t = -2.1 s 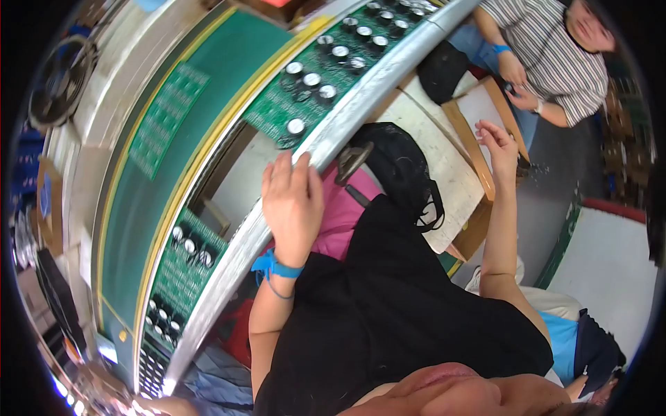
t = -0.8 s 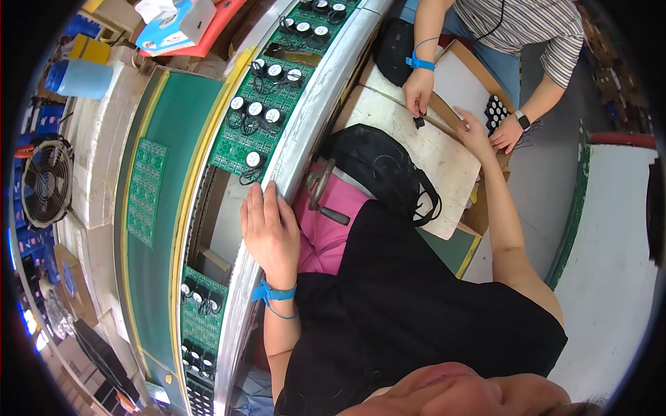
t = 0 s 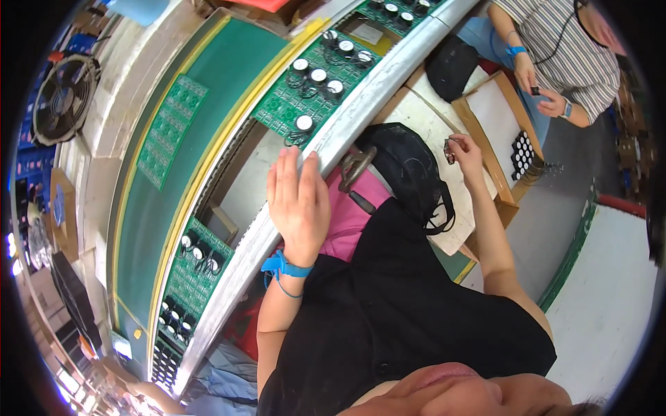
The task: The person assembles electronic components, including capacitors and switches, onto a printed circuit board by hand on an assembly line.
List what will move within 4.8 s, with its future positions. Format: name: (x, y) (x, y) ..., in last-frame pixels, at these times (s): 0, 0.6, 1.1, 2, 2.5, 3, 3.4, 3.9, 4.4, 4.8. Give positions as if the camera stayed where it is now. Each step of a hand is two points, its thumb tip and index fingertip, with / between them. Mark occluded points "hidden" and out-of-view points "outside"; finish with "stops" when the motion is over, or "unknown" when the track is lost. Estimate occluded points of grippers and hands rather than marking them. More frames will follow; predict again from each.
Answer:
black capacitor with white top and wire: (450, 150) (355, 168) (293, 114) (302, 102) (301, 103) (302, 105) (301, 100) (274, 121) (293, 113) (302, 112)
left hand: (312, 168)/(310, 152) (338, 176)/(338, 153) (293, 176)/(279, 157) (336, 175)/(319, 150) stops
right hand: (448, 143)/(449, 137) (373, 173)/(356, 151) (297, 127)/(280, 107) (304, 107)/(292, 94) (302, 110)/(295, 100) (304, 113)/(297, 103) (302, 107)/(291, 97) (284, 123)/(272, 117) (303, 114)/(305, 105) (305, 106)/(298, 103)

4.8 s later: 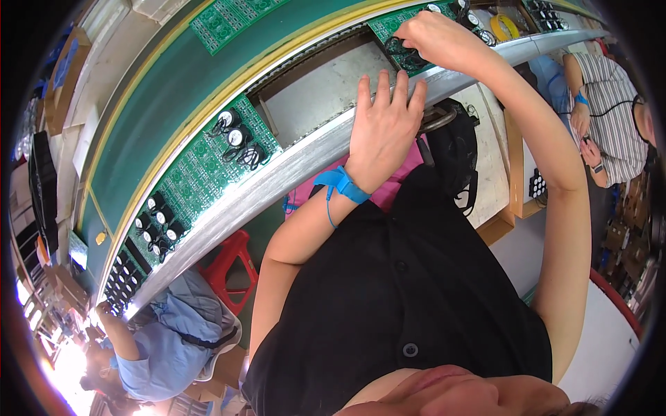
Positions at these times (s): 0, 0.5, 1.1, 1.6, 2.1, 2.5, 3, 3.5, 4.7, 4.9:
black capacitor with white top and wire: (475, 121) (475, 121) (473, 125) (511, 92) (416, 4) (414, 11) (411, 14) (406, 19) hidden hidden
green circuit board panel: (213, 163) (213, 163) (213, 163) (213, 163) (214, 160) (238, 141) (322, 86) (368, 57) stops
left hand: (416, 110)/(419, 79) (417, 112)/(415, 87) (415, 111)/(416, 89) (414, 116)/(418, 94) (211, 238)/(191, 226) (237, 202)/(219, 192) (316, 155)/(305, 142) (314, 151)/(311, 140) (336, 135)/(335, 120) (352, 132)/(350, 117)
right hand: (412, 42)/(405, 36) (502, 86)/(495, 78) (470, 124)/(472, 120) (524, 87)/(510, 71) (412, 10)/outside (405, 20)/(407, 8) (408, 23)/(406, 8) (402, 30)/(400, 16) (490, 124)/(486, 111) (472, 133)/(477, 118)

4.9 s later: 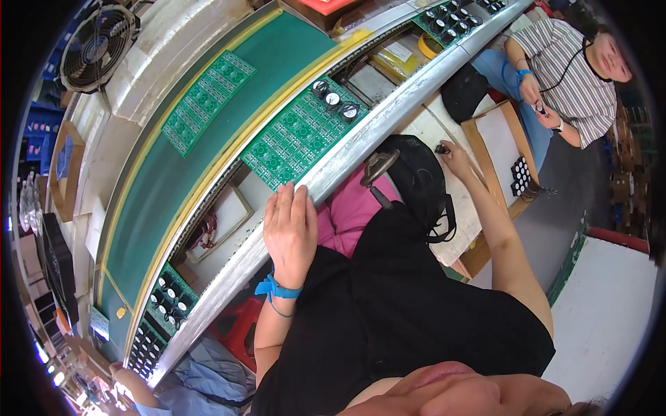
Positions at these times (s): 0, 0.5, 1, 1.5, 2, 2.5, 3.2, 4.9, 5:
black capacitor with white top and wire: (441, 150) (425, 130) (324, 133) stops
black capacitor with white top and wire: hidden hidden hidden hidden hidden (486, 156) (486, 156) (451, 151) (437, 163)
left hand: (307, 200)/(301, 188) (316, 191)/(311, 179) (320, 191)/(312, 179) (322, 197)/(312, 179) (334, 188)/(318, 160) (394, 170)/(396, 166) (423, 189)/(424, 192) (401, 201)/(406, 197) (407, 195)/(407, 185)
right hand: (440, 156)/(441, 141) (433, 136)/(432, 112) (340, 135)/(326, 120) (336, 134)/(324, 123) (394, 174)/(335, 135) (437, 202)/(375, 163) (455, 234)/(412, 200) (452, 159)/(453, 149) (439, 175)/(440, 160)

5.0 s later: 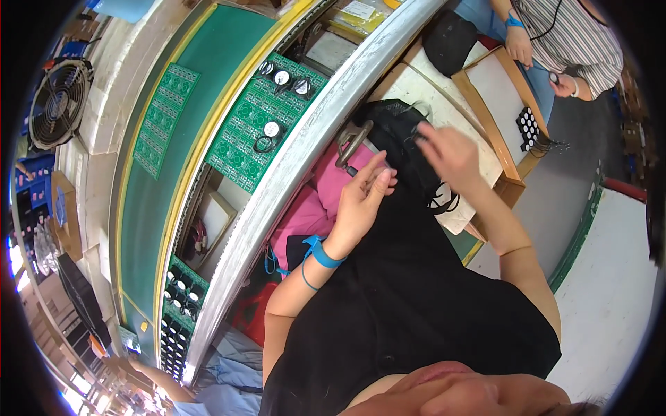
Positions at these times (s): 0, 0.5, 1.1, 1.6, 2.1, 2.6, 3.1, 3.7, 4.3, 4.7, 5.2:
black capacitor with white top and wire: (418, 132) (340, 188) (266, 107) (269, 105) (275, 104) (274, 93) stops
black capacitor with white top and wire: hidden hidden hidden hidden hidden (468, 120) (464, 112) (330, 163) (266, 170) (265, 78) (266, 80)
left hand: (386, 174)/(388, 160) (336, 197)/(312, 154) (277, 200)/(259, 185) (283, 193)/(270, 181) (283, 192)/(273, 181) (278, 185)/(270, 174) (280, 184)/(272, 174) (330, 182)/(309, 148) (247, 174)/(277, 165) (287, 186)/(278, 173) (293, 182)/(284, 167)
right hand: (425, 143)/(423, 127) (364, 192)/(336, 167) (275, 106)/(257, 98) (276, 105)/(261, 99) (288, 105)/(267, 97) (472, 116)/(467, 108) (463, 117)/(466, 104) (334, 151)/(326, 151) (284, 167)/(254, 158) (273, 78)/(255, 70) (274, 80)/(259, 74)

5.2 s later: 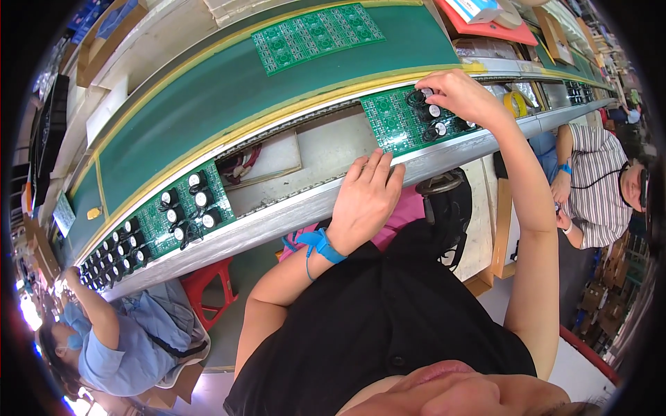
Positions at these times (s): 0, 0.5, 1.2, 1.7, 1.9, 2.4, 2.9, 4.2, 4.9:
black capacitor with white top and wire: (426, 94) (423, 94) (423, 95) (439, 91) stops
black capacitor with white top and wire: hidden hidden (517, 219) (489, 213) (489, 212) (496, 197) (429, 178) (418, 140) (417, 136)
left hand: (393, 182)/(399, 166) (392, 183)/(399, 165) (393, 182)/(399, 167) (405, 176)/(409, 162) (402, 178)/(406, 162) (412, 178)/(424, 169) (413, 189)/(436, 170) (389, 138)/(409, 127) (392, 140)/(408, 127)
right hand: (429, 99)/(420, 84) (426, 95)/(414, 83) (435, 99)/(420, 83) (488, 218)/(486, 211) (483, 220)/(486, 209) (499, 202)/(498, 190) (433, 199)/(428, 170) (448, 222)/(445, 217) (449, 225)/(446, 221)

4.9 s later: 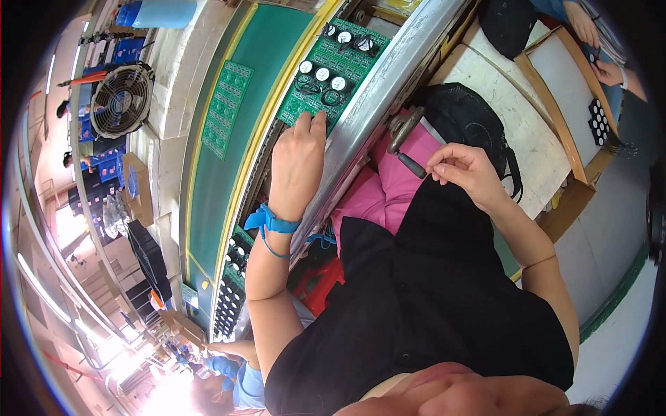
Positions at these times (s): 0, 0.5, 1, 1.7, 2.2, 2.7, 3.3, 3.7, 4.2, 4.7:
black capacitor with white top and wire: hidden hidden (527, 111) (540, 108) (504, 92) (276, 130) (293, 109) (296, 107) (301, 105) (305, 104)
left hand: (313, 138)/(319, 115) (317, 135)/(320, 124) (315, 137)/(319, 122) (324, 129)/(325, 109) (341, 131)/(329, 103) (310, 131)/(288, 111) (307, 120)/(302, 105) (308, 119)/(301, 107) (307, 118)/(303, 104) (303, 116)/(306, 102)
right hand: (437, 169)/(431, 167) (445, 169)/(439, 166) (472, 158)/(465, 155) (543, 115)/(542, 98) (507, 104)/(509, 84) (377, 163)/(371, 115) (432, 142)/(424, 119) (435, 143)/(427, 133) (437, 145)/(430, 138) (477, 133)/(471, 125)

